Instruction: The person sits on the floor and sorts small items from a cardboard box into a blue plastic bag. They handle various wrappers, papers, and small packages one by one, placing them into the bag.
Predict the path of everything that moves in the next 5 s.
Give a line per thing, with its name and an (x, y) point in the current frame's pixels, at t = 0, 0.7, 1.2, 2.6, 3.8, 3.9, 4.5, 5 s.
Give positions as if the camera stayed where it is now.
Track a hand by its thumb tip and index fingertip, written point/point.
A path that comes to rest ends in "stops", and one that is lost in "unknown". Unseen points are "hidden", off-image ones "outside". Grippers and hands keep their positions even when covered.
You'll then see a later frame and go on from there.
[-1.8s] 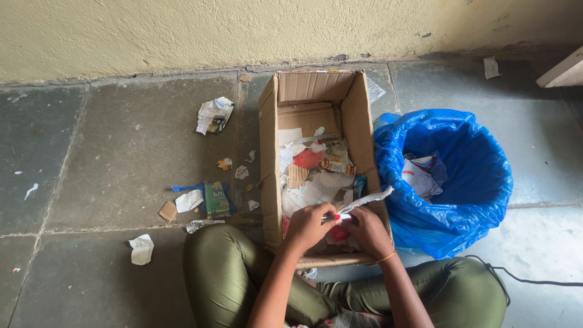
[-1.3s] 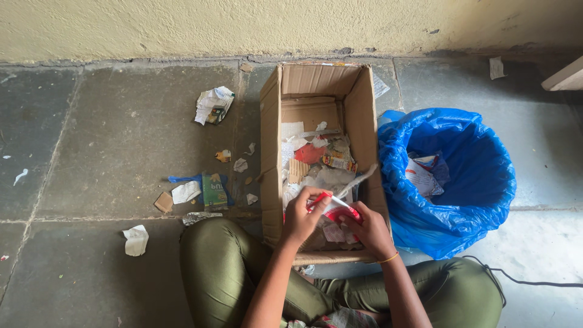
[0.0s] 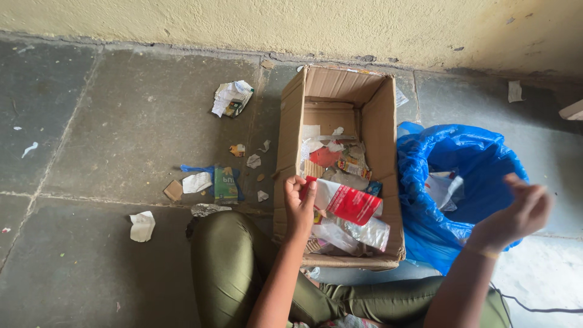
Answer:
red and white wrapper: (347, 201) (401, 195) (451, 174) (457, 203) stops
white plastic strip: (335, 237) (335, 237) (335, 237) (336, 213) (326, 209) (328, 214) (392, 195) (446, 178)
clear wrapper with multicolored stripe: hidden hidden hidden hidden (321, 183) (347, 185) (338, 192) (335, 192)
left hand: (312, 185)/(305, 183) (315, 181)/(319, 192) (324, 186)/(325, 190) (336, 223)/(332, 211) (324, 199)/(322, 207) (327, 201)/(321, 206) (325, 190)/(320, 202) (332, 201)/(329, 202)
right hand: (540, 194)/(513, 192) (403, 218)/(404, 209) (458, 180)/(473, 163) (344, 213)/(346, 211) (327, 236)/(336, 239) (325, 251)/(338, 255) (337, 284)/(342, 282) (463, 206)/(433, 199)

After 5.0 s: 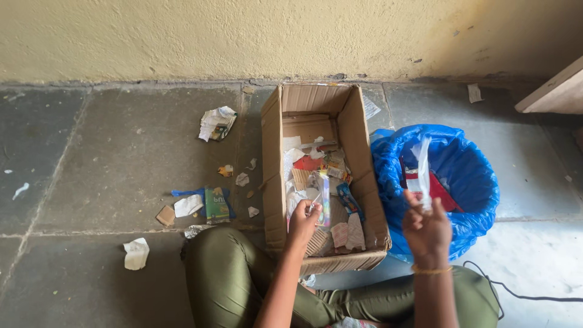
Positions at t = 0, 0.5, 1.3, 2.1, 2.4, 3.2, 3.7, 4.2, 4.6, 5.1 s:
white plastic strip: (423, 173) (420, 189) (420, 189) (420, 189) (420, 189) (420, 189) (420, 189) (420, 189) hidden hidden
clear wrapper with multicolored stripe: (323, 197) (357, 209) (431, 183) (434, 178) stops
brown cardboard piece: (316, 241) (316, 241) (316, 241) (340, 236) (349, 238) (414, 160) stops
small translucent plastic bag: hidden hidden hidden (330, 236) (326, 230) (335, 234) (348, 231) (481, 179) (459, 182) (459, 182)
pinkish plastic film: hidden hidden hidden hidden hidden hidden hidden (320, 246) (336, 233) (428, 185)
left hand: (321, 206)/(318, 208) (340, 222)/(346, 223) (324, 202)/(326, 217) (335, 238)/(332, 232) (331, 209)/(318, 208) (338, 216)/(338, 219) (345, 223)/(338, 226) (336, 217)/(332, 226) (337, 219)/(340, 217) (338, 224)/(337, 217)
right hand: (439, 196)/(412, 193) (341, 228)/(357, 211) (430, 195)/(431, 182) (339, 244)/(336, 222) (353, 230)/(355, 216) (349, 241)/(353, 231) (370, 238)/(364, 224) (389, 216)/(397, 201) (360, 238)/(355, 219) (383, 237)/(382, 219)

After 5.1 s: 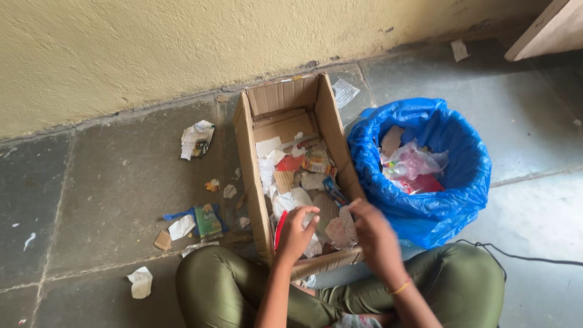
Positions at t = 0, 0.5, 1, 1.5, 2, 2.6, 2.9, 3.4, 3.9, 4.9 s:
white plastic bag: hidden hidden (304, 241) (326, 227) (316, 226) (312, 221) (317, 223) (325, 225) (322, 228) (431, 181)
black and clear packet: hidden hidden hidden hidden (320, 215) (300, 199) (303, 199) (290, 200) (286, 201) (282, 203)
left hand: (317, 218)/(315, 211) (308, 202)/(288, 167) (314, 230)/(308, 195) (334, 229)/(327, 212) (317, 227)/(307, 214) (299, 218)/(285, 209) (301, 220)/(288, 208) (294, 218)/(281, 209) (291, 220)/(275, 211) (279, 213)/(269, 208)
right hand: (360, 226)/(355, 208) (334, 243)/(329, 231) (336, 246)/(331, 234) (342, 235)/(342, 218) (335, 240)/(342, 214) (431, 189)/(447, 176) (395, 204)/(410, 179) (360, 228)/(363, 221) (415, 185)/(414, 163) (507, 158)/(513, 150)

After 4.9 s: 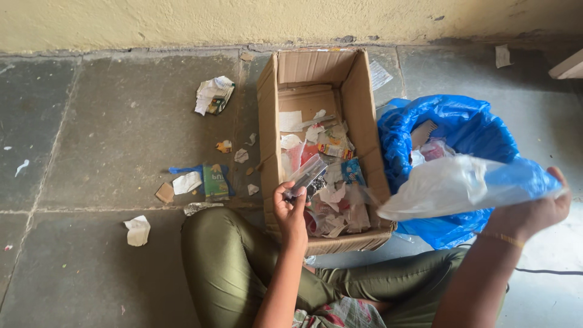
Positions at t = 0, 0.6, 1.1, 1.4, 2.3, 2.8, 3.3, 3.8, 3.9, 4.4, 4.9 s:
white plastic bag: (455, 186) (422, 156) (424, 153) (438, 151) stops
black and clear packet: (308, 180) (310, 182) (312, 187) (326, 199) (335, 201) (362, 203) (409, 173) hidden hidden hidden hidden
small corrugated cardboard scrap: hidden hidden hidden (329, 220) (345, 195) (371, 191) (424, 162) (430, 161) stops
blue foil wrapper: (352, 171) (352, 171) (352, 171) (352, 171) (352, 171) (352, 171) (352, 171) (352, 171) (352, 171) (357, 189) (362, 208)
bunch of paper and wrapper scraps: hidden hidden hidden hidden hidden hidden hidden hidden hidden (326, 180) (343, 205)
left hand: (303, 190)/(293, 183) (305, 194)/(295, 187) (310, 197)/(297, 187) (321, 199)/(316, 192) (332, 202)/(328, 188) (339, 207)/(346, 198) (341, 209)/(343, 200) (350, 210)/(341, 191) (346, 188)/(326, 160) (332, 210)/(343, 182) (341, 208)/(338, 191)
right hand: (542, 176)/(551, 169) (410, 208)/(417, 175) (410, 178)/(402, 167) (433, 172)/(437, 145) (384, 209)/(396, 188) (382, 206)/(386, 203) (388, 208)/(408, 189) (372, 223)/(371, 205) (366, 225)/(362, 211) (366, 222)/(362, 211) (370, 217)/(377, 200)

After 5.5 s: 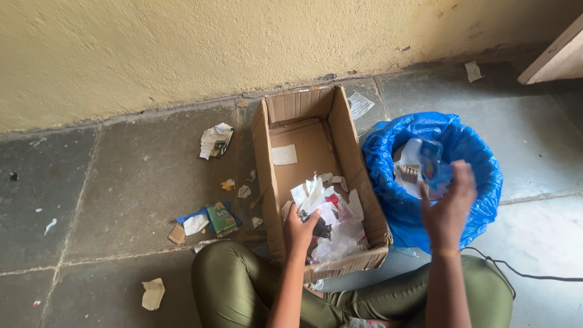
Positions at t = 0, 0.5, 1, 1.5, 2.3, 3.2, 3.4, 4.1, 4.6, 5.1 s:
blue foil wrapper: (430, 162) (406, 162) stops
bunch of paper and wrapper scraps: (312, 200) (311, 201) (312, 205) (309, 201) (329, 203) (328, 220) (327, 216) (325, 210) stops
crumpled clear plastic wrapper: (342, 242) (322, 249) (328, 252) (361, 235) (420, 189) stops
translucent plastic sheet: hidden hidden hidden hidden hidden (382, 209) (443, 160) (431, 152) stops
small pale paper slip: hidden hidden hidden hidden hidden hidden hidden (340, 227) (398, 203) (418, 176)
left hand: (318, 210)/(307, 202) (318, 212)/(306, 205) (317, 212)/(306, 206) (312, 209)/(303, 203) (334, 216)/(325, 203) (332, 233)/(320, 215) (330, 228)/(316, 213) (330, 221)/(322, 212) (326, 217)/(319, 207) (326, 217)/(320, 203)
right hand: (423, 185)/(456, 167) (325, 263)/(327, 258) (321, 273)/(327, 262) (378, 230)/(374, 222) (341, 230)/(351, 204) (394, 210)/(397, 206) (449, 177)/(469, 164) (343, 233)/(343, 224) (403, 209)/(406, 201) (368, 217)/(383, 194)

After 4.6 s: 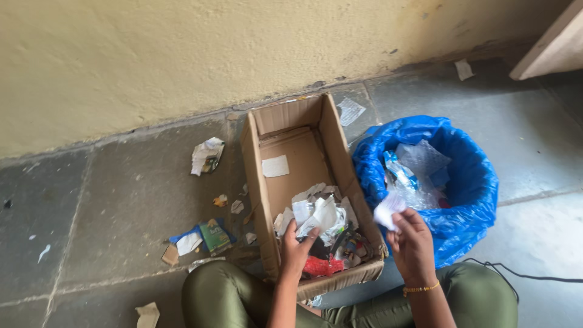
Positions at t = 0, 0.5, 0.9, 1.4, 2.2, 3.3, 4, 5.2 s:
bunch of paper and wrapper scraps: (317, 220) (317, 218) (325, 229) (314, 216) (315, 226) (309, 228) (306, 231) (320, 240)
small pale paper slip: (390, 210) (408, 183) (408, 183) (408, 183) (408, 183) (408, 183) hidden hidden
torn white paper strip: hidden hidden (342, 230) (361, 225) (437, 184) stops
clear wrapper with green and orange mark: hidden hidden hidden hidden (339, 232) (347, 237) (421, 168) (418, 193)
left hand: (318, 229)/(312, 218) (318, 228)/(312, 214) (331, 239)/(326, 223) (311, 225)/(304, 212) (330, 238)/(319, 229) (321, 234)/(316, 227) (310, 228)/(310, 223) (333, 243)/(331, 234)
right hand: (395, 216)/(398, 209) (359, 227)/(373, 203) (348, 242)/(348, 226) (384, 231)/(378, 216) (333, 242)/(340, 226) (363, 241)/(357, 227) (425, 173)/(438, 142) (389, 215)/(386, 206)

